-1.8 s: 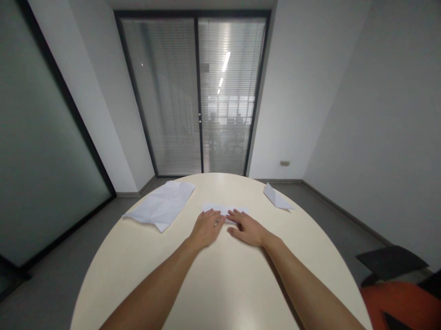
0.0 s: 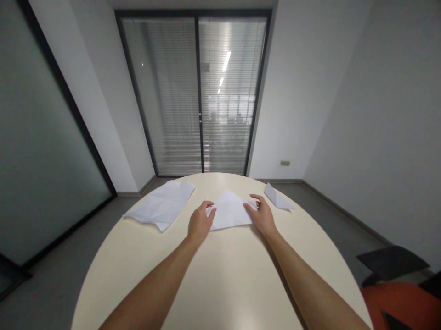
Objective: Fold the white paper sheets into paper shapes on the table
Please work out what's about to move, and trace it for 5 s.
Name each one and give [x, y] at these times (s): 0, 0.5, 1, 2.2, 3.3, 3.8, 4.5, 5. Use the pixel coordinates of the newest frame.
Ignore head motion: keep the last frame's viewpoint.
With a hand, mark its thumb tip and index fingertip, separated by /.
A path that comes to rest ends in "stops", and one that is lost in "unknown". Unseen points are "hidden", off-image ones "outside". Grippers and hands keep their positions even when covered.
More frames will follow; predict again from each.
white paper sheet: [229, 212] [231, 219] [232, 221] [226, 208] stops
left hand: [214, 209]/[213, 205] [220, 221]/[221, 217] [227, 228]/[229, 223] [230, 228]/[230, 216] [223, 221]/[224, 220] [221, 217]/[221, 220] [223, 221]/[223, 222] [224, 223]/[224, 223]
right hand: [246, 204]/[249, 196] [250, 212]/[248, 202] [237, 219]/[236, 211] [235, 220]/[229, 217] [231, 228]/[229, 220] [233, 228]/[227, 216] [234, 220]/[233, 223] [235, 222]/[234, 224]

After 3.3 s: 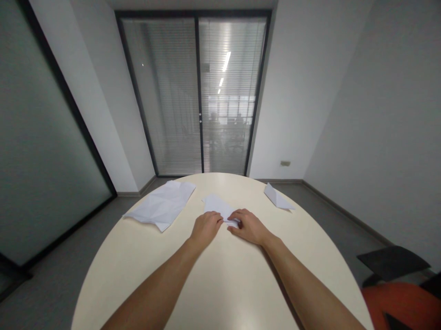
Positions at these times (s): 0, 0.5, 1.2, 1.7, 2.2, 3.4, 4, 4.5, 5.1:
white paper sheet: [220, 209] [219, 208] [221, 208] [221, 208] [224, 208] [226, 209] stops
right hand: [230, 228]/[228, 220] [232, 228]/[225, 217] [233, 221]/[232, 224] [234, 222]/[233, 225] [235, 224]/[230, 225] [233, 231]/[228, 230] [232, 231]/[224, 229] stops

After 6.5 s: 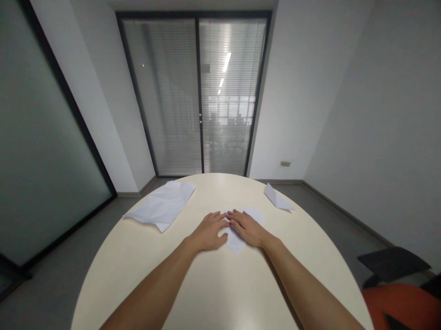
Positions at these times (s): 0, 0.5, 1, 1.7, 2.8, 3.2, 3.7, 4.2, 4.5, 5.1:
white paper sheet: [234, 231] [234, 230] [233, 226] [231, 223] [231, 222] [231, 222] [231, 222] [231, 221] [230, 220] [229, 218]
left hand: [226, 236]/[233, 226] [227, 235]/[231, 224] [222, 233]/[228, 219] [219, 224]/[222, 215] [219, 222]/[223, 216] [219, 222]/[223, 216] [219, 222]/[223, 216] [217, 220]/[220, 219] [216, 219]/[217, 221] [227, 228]/[218, 227]
right hand: [231, 221]/[224, 216] [235, 219]/[235, 210] [239, 218]/[241, 209] [244, 215]/[246, 210] [246, 215]/[248, 209] [246, 215]/[248, 208] [248, 215]/[246, 209] [247, 214]/[243, 212] stops

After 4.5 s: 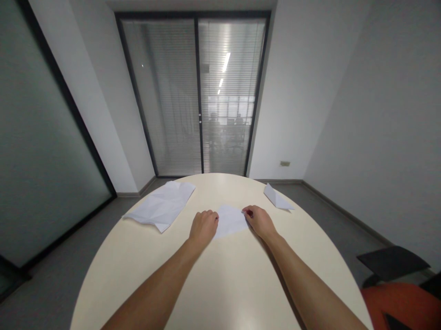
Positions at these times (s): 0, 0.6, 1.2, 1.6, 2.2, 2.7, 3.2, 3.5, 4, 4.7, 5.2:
white paper sheet: [230, 220] [229, 218] [227, 212] [226, 210] [226, 210] [226, 210] [227, 209] [227, 209] [227, 210] stops
left hand: [216, 219]/[217, 221] [227, 228]/[218, 227] [224, 224]/[217, 219] [217, 220]/[218, 215] [221, 222]/[218, 217] [219, 219]/[217, 217] [214, 216]/[214, 220] stops
right hand: [247, 214]/[243, 212] [247, 214]/[242, 214] [235, 225]/[236, 212] [236, 225]/[236, 211] [238, 219]/[236, 211] [238, 216]/[235, 212] [240, 213]/[240, 215] [240, 213]/[241, 214] [240, 213]/[242, 214] [246, 215]/[244, 210] [246, 214]/[246, 206]

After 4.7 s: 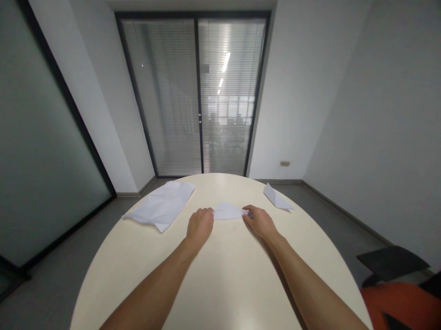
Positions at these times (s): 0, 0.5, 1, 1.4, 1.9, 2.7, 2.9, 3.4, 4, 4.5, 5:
left hand: [211, 215]/[211, 216] [211, 217]/[212, 214] [211, 217]/[213, 212] [210, 217]/[213, 212] [207, 216]/[213, 210] [227, 226]/[226, 220] [225, 226]/[225, 218] [228, 229]/[228, 216] [228, 228]/[231, 217] [226, 227]/[228, 218] [225, 224]/[224, 221]
right hand: [246, 215]/[244, 210] [246, 214]/[245, 206] [246, 214]/[246, 205] [247, 213]/[246, 205] [248, 213]/[245, 206] [244, 215]/[239, 213] [229, 222]/[225, 220] [229, 224]/[231, 211] [228, 226]/[225, 213] [233, 221]/[235, 209] unknown

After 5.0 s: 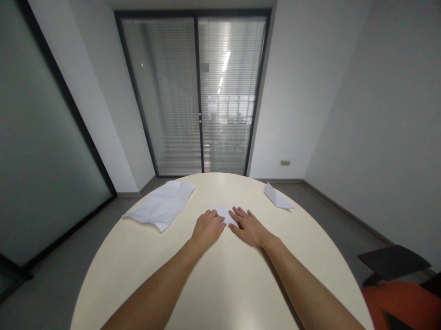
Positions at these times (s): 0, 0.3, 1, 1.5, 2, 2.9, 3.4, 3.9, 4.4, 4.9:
left hand: [225, 223]/[224, 221] [224, 221]/[224, 221] [220, 220]/[222, 219] [215, 215]/[221, 207] [210, 207]/[213, 199] [216, 208]/[220, 207] [217, 209]/[219, 206] [218, 208]/[220, 206] [217, 209]/[219, 207] [217, 206]/[216, 211]

